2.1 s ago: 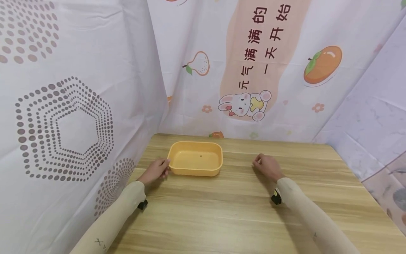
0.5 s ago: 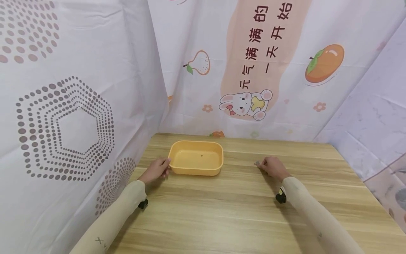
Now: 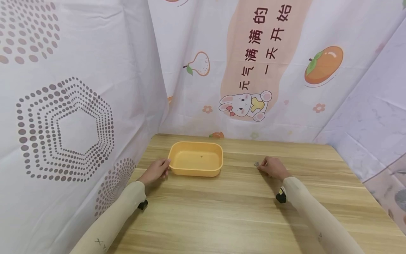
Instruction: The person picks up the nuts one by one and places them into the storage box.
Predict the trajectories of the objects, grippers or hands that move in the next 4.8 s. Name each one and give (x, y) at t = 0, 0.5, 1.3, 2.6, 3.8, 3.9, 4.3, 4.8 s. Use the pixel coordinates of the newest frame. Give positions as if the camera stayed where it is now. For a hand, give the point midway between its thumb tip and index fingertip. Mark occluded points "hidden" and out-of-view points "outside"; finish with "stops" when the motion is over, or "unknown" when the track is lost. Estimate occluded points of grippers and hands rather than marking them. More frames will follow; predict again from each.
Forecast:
right hand: (260, 169) (259, 169) (260, 172) (260, 169) (254, 165) (253, 165) (252, 164) (250, 164)

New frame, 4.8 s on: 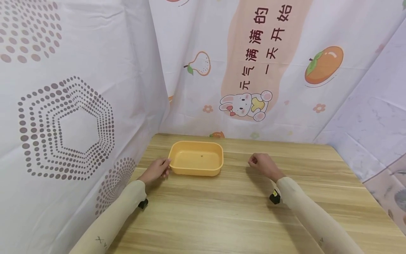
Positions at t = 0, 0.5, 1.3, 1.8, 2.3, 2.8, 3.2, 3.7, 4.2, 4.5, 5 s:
right hand: (250, 164) (247, 164) (242, 164) (240, 163) (237, 162) (233, 161) (229, 161) (226, 162) (223, 163) (221, 164) (220, 165)

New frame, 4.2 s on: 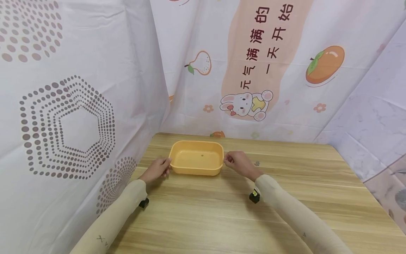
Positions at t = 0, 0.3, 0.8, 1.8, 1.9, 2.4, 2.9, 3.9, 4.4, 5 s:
right hand: (223, 163) (222, 163) (220, 165) (220, 165) (221, 165) (229, 164) (240, 163) (256, 163) (260, 163) (261, 164)

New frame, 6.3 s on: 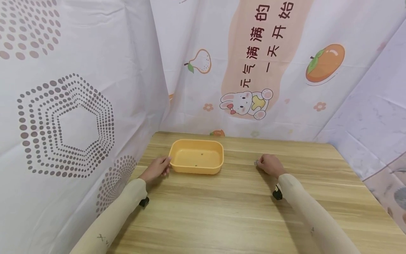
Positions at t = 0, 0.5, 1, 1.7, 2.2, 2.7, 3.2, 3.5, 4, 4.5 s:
right hand: (260, 165) (261, 166) (260, 164) (256, 161) (251, 160) (247, 159) (244, 158) (242, 159) (239, 159) (237, 159)

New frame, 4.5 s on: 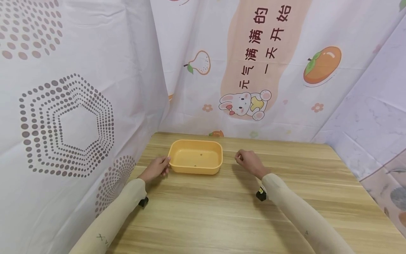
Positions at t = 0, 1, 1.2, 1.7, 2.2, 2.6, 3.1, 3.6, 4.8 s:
small metal nut: hidden (229, 158) (227, 158) (224, 157) (222, 157) (219, 159) hidden hidden hidden
right hand: (235, 160) (229, 159) (227, 159) (224, 159) (221, 159) (218, 161) (218, 162) (219, 163) (232, 162)

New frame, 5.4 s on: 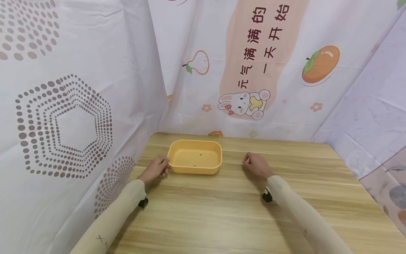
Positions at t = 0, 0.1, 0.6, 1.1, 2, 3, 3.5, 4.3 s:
right hand: (243, 163) (245, 164) (251, 164) (254, 166) (254, 166) (256, 167) (257, 167) (255, 165)

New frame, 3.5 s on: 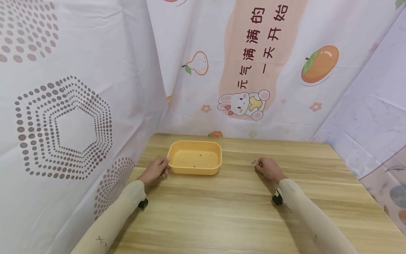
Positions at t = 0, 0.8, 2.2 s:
right hand: (257, 168) (255, 165) (245, 162)

